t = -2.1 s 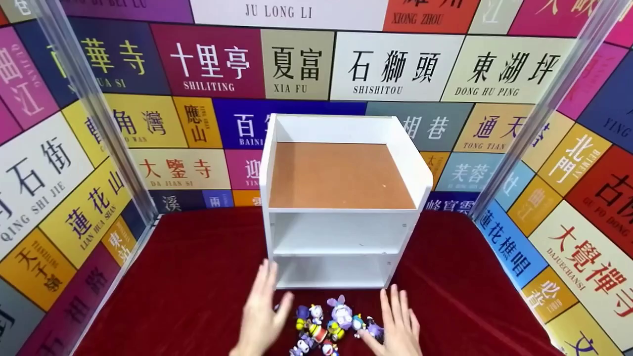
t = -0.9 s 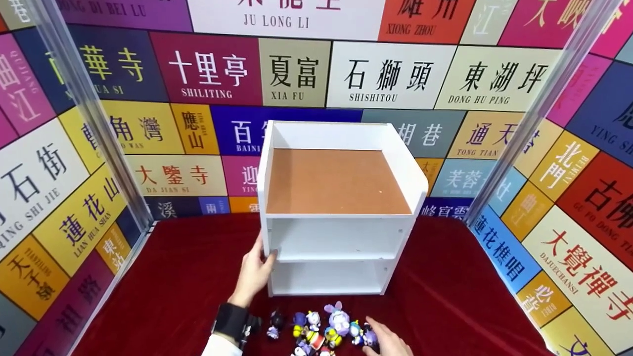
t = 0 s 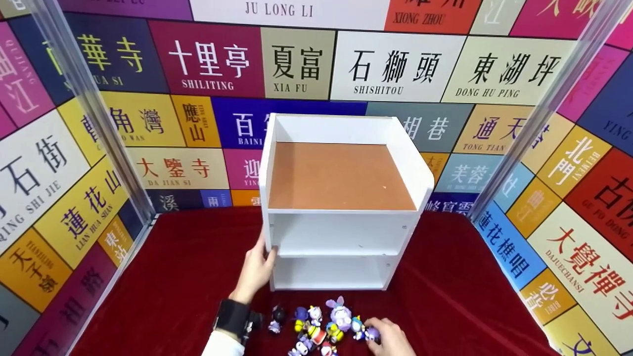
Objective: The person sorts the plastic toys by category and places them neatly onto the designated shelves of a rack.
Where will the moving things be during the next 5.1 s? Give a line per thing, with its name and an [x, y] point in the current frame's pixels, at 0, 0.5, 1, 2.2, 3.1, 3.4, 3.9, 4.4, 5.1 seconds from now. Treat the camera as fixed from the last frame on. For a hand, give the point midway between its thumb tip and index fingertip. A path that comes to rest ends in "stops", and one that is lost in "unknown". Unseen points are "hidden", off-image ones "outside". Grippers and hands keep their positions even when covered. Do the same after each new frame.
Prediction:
small purple-eared Kuromi figurine: [372, 333] [383, 318] [394, 303] [398, 285] [414, 281] [416, 280] [421, 276] [425, 257] [410, 204]
right hand: [372, 329] [383, 307] [393, 295] [404, 270] [416, 270] [420, 273] [422, 267] [431, 249] [417, 203]

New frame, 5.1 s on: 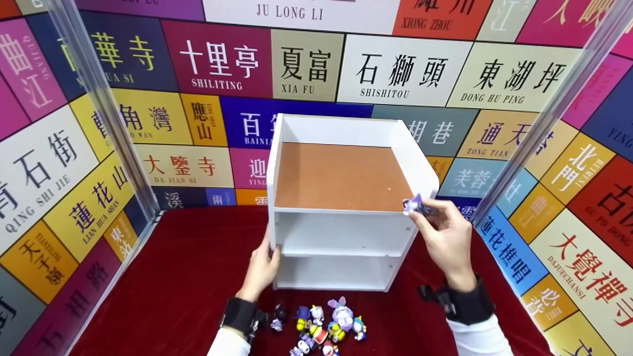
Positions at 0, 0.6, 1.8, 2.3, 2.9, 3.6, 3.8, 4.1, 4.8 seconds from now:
small purple-eared Kuromi figurine: [415, 206] [395, 191] stops
right hand: [421, 204] [403, 187] [397, 187] [395, 187] [395, 187] [400, 186] [403, 189] [411, 200] [362, 278]

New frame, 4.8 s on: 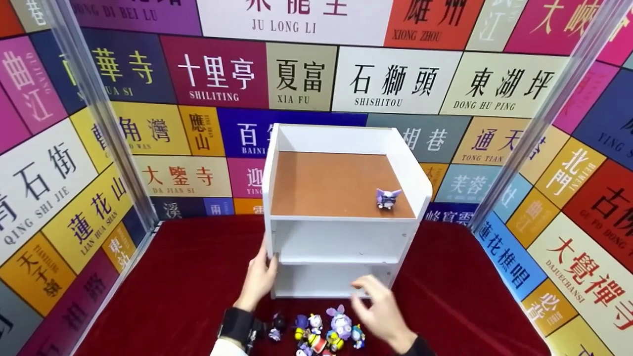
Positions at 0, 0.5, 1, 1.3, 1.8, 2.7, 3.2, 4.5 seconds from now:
large lavender bunny-eared figurine: [340, 322] [341, 324] [340, 323] [340, 324] [343, 324] [352, 318] [352, 317] [369, 295]
right hand: [359, 285] [347, 321] [346, 321] [344, 322] [346, 321] [353, 317] [350, 316] [373, 282]

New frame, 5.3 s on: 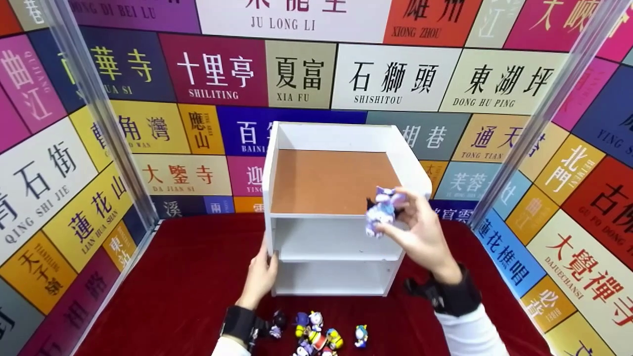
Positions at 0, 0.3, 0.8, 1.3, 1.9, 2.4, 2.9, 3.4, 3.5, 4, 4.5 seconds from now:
large lavender bunny-eared figurine: [381, 213] [376, 195] [368, 184] [363, 187] [359, 189] stops
right hand: [391, 206] [383, 184] [371, 175] [365, 178] [362, 179] [359, 179] [360, 179] [361, 180] [360, 180] [361, 179] [367, 177]

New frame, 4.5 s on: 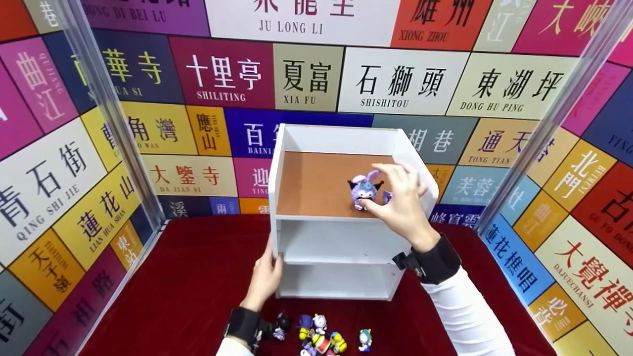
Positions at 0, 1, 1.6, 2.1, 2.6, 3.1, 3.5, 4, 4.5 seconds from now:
small black-hooded Kuromi figurine: [281, 327] [281, 327] [281, 327] [281, 327] [283, 331] [288, 332] [294, 318] [310, 297] [322, 286]
right hand: [373, 181] [329, 282] [301, 314] [286, 319] [291, 321] [293, 320] [299, 305] [314, 292] [325, 283]

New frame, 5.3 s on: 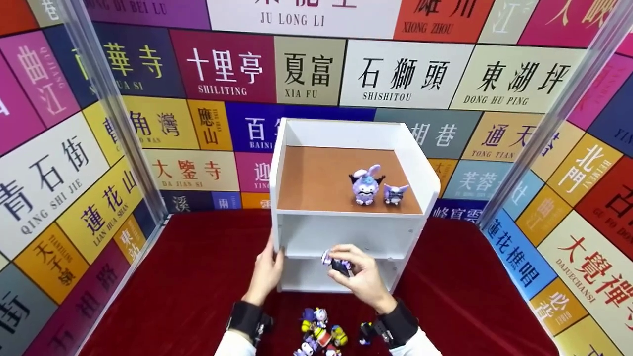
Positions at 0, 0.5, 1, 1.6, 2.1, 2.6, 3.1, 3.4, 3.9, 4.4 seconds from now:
small black-hooded Kuromi figurine: [337, 264] [345, 258] [350, 255] [345, 228] [319, 179] [308, 185] [306, 185] stops
right hand: [336, 259] [345, 255] [353, 245] [347, 218] [324, 175] [315, 178] stops

